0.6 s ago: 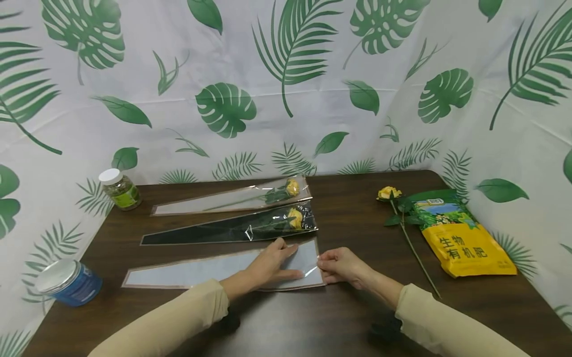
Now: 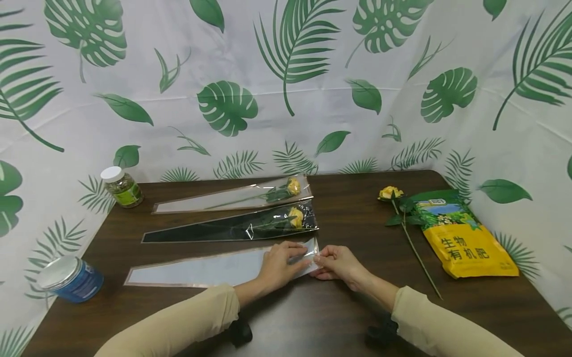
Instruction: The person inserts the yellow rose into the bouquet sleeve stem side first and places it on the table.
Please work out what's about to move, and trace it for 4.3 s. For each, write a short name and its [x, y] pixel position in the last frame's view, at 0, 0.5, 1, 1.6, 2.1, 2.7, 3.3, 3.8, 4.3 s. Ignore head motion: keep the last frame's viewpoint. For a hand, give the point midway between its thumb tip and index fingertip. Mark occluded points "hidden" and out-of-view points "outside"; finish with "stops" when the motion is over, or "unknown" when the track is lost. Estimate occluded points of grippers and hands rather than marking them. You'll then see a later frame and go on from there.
pale blue bouquet sleeve: [225, 269] [226, 267] [229, 262] [232, 259] stops
yellow rose with stem: [407, 232] [407, 232] [407, 232] [407, 232] [407, 232] [407, 232] [407, 232] [401, 239] [391, 237]
left hand: [312, 254] [310, 257] [309, 254] [307, 249] [307, 243] stops
right hand: [318, 259] [318, 261] [319, 256] [314, 255] [317, 258] [316, 252] [390, 223] [402, 235] [390, 238]

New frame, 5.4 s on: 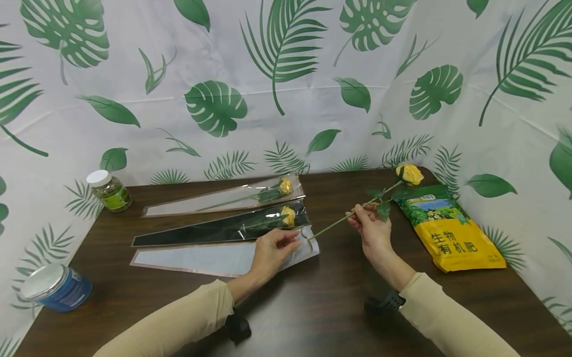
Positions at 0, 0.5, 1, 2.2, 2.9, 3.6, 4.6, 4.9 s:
yellow rose with stem: [362, 207] [336, 225] [323, 233] [306, 243] [299, 249] [289, 254] [261, 263] [261, 263]
left hand: [302, 239] [305, 232] [306, 231] [309, 231] stops
right hand: [363, 205] [341, 219] [340, 217] [334, 220] [349, 215] [341, 221] [323, 234] [324, 237]

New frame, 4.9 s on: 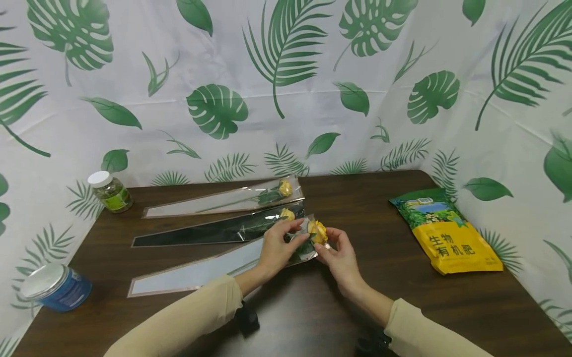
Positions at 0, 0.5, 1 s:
left hand: [309, 228] [301, 245] [306, 255]
right hand: [323, 238] [327, 239] [322, 251]

